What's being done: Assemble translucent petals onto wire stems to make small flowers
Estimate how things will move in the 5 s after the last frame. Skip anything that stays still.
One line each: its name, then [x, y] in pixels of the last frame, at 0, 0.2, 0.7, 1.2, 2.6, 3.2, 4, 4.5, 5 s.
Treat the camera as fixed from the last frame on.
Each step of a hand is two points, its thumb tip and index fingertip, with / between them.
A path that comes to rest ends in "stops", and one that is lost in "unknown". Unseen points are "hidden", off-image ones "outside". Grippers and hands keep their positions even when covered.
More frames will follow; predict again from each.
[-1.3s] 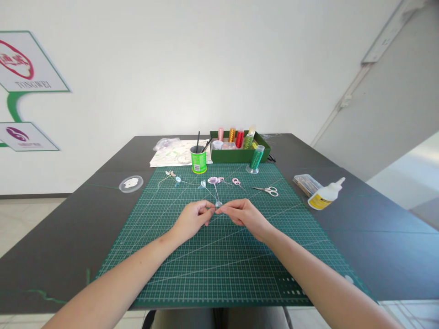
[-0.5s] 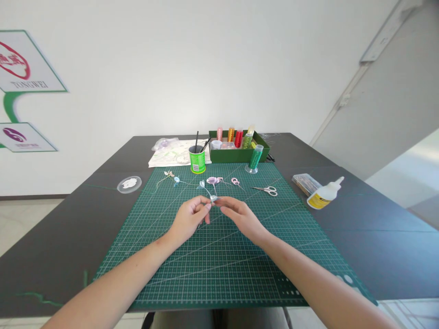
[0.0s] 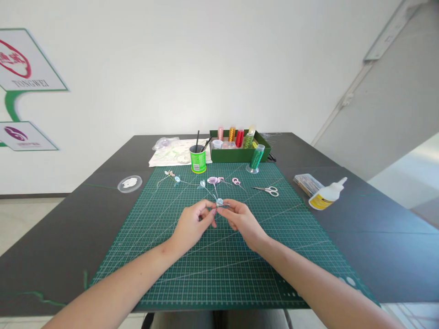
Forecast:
light blue translucent flower on wire stem: [219, 202] [221, 202] [225, 197] [222, 203] [221, 203] [218, 201] [231, 226] [233, 228] [214, 199]
left hand: [217, 210]/[217, 212] [217, 210]/[216, 215] [218, 207]/[222, 213] [220, 213]/[225, 216] [220, 213]/[222, 214] [217, 208]/[215, 212] [219, 230]/[220, 234] [224, 231]/[224, 232] [213, 207]/[211, 208]
right hand: [216, 208]/[215, 208] [216, 207]/[216, 208] [222, 202]/[222, 206] [220, 211]/[222, 215] [219, 210]/[221, 214] [219, 206]/[219, 211] [222, 207]/[218, 211] [224, 201]/[220, 205] [222, 207]/[222, 215]

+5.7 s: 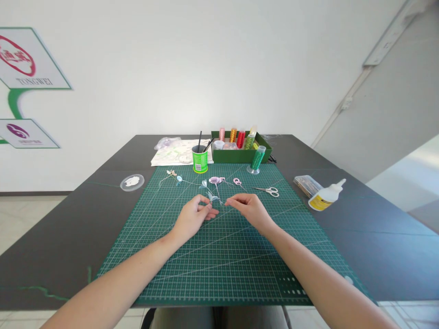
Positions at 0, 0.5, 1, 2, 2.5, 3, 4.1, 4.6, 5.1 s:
light blue translucent flower on wire stem: [213, 198] [215, 199] [221, 203] [221, 202] [221, 203] [222, 202] [222, 201] [219, 199] [226, 218]
left hand: [214, 204]/[210, 206] [219, 206]/[213, 208] [222, 210]/[218, 212] [221, 205]/[221, 211] [222, 210]/[224, 206] [224, 212]/[221, 206] [222, 208]/[225, 215] [219, 206]/[219, 211] [219, 221]/[220, 229]
right hand: [227, 199]/[227, 207] [226, 202]/[221, 203] [219, 207]/[217, 211] [219, 207]/[223, 213] [219, 209]/[223, 214] [220, 208]/[220, 212] [220, 206]/[223, 212] [220, 207]/[220, 210] [223, 210]/[222, 216]

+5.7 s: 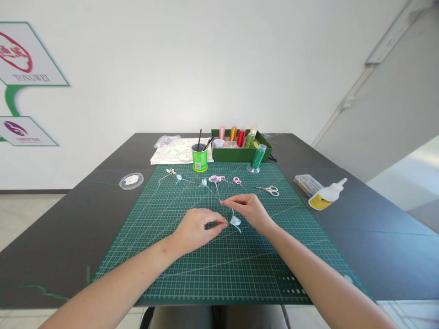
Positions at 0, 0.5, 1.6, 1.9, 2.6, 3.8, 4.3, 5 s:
light blue translucent flower on wire stem: [235, 222] [229, 208] [222, 200] [222, 199] [225, 201] [222, 200] [223, 200] [220, 204]
left hand: [226, 224]/[229, 226] [223, 214]/[225, 216] [220, 207]/[222, 208] [220, 207]/[222, 208] [222, 210]/[224, 214] [224, 211]/[225, 218] [223, 210]/[223, 215] [221, 209]/[224, 202]

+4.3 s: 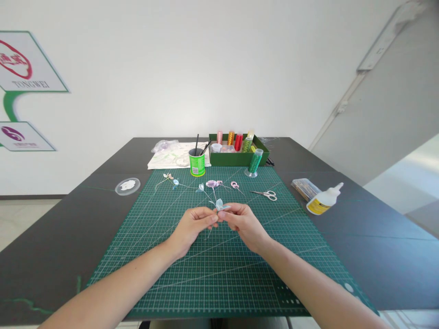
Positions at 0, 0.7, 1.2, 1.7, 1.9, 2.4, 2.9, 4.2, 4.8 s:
light blue translucent flower on wire stem: [219, 206] [217, 209] [216, 211] [214, 213] [221, 205] stops
left hand: [219, 216]/[219, 221] [217, 215]/[220, 208] [208, 207]/[217, 221] [208, 205]/[218, 219] [208, 207]/[221, 212] [219, 216]/[222, 222] stops
right hand: [217, 214]/[215, 216] [218, 213]/[214, 213] [220, 214]/[213, 212] [219, 216]/[211, 215] [220, 210]/[217, 214] [218, 216]/[224, 222] [218, 214]/[221, 220] stops

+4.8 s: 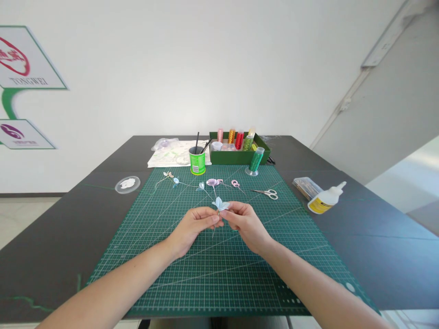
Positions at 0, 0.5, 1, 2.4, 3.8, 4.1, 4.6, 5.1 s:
left hand: [221, 217]/[222, 222] [221, 218]/[220, 223] [221, 218]/[219, 223] [221, 216]/[222, 222] [216, 209]/[221, 214] [223, 219]/[224, 218] [214, 208]/[215, 214] [212, 210]/[212, 211]

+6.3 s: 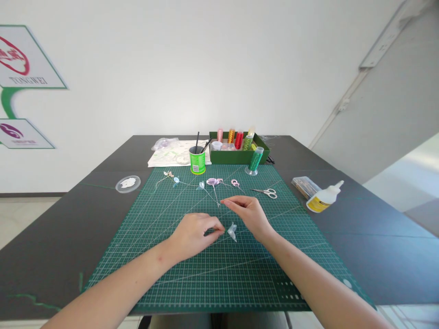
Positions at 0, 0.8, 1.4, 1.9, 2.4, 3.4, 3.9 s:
light blue translucent flower on wire stem: [232, 232] [213, 199] [208, 195] [208, 196] [213, 200] [218, 203] [221, 201]
left hand: [222, 232]/[222, 234] [209, 207]/[207, 209] [202, 203]/[204, 201] [204, 203]/[206, 206] [211, 207]/[211, 209] [217, 212]/[215, 217] [218, 213]/[217, 217]
right hand: [224, 201]/[220, 204] [221, 209]/[220, 213] [220, 211]/[218, 215] [234, 196]/[236, 193] [222, 210]/[215, 202] [216, 211]/[216, 215] [218, 205]/[219, 212]

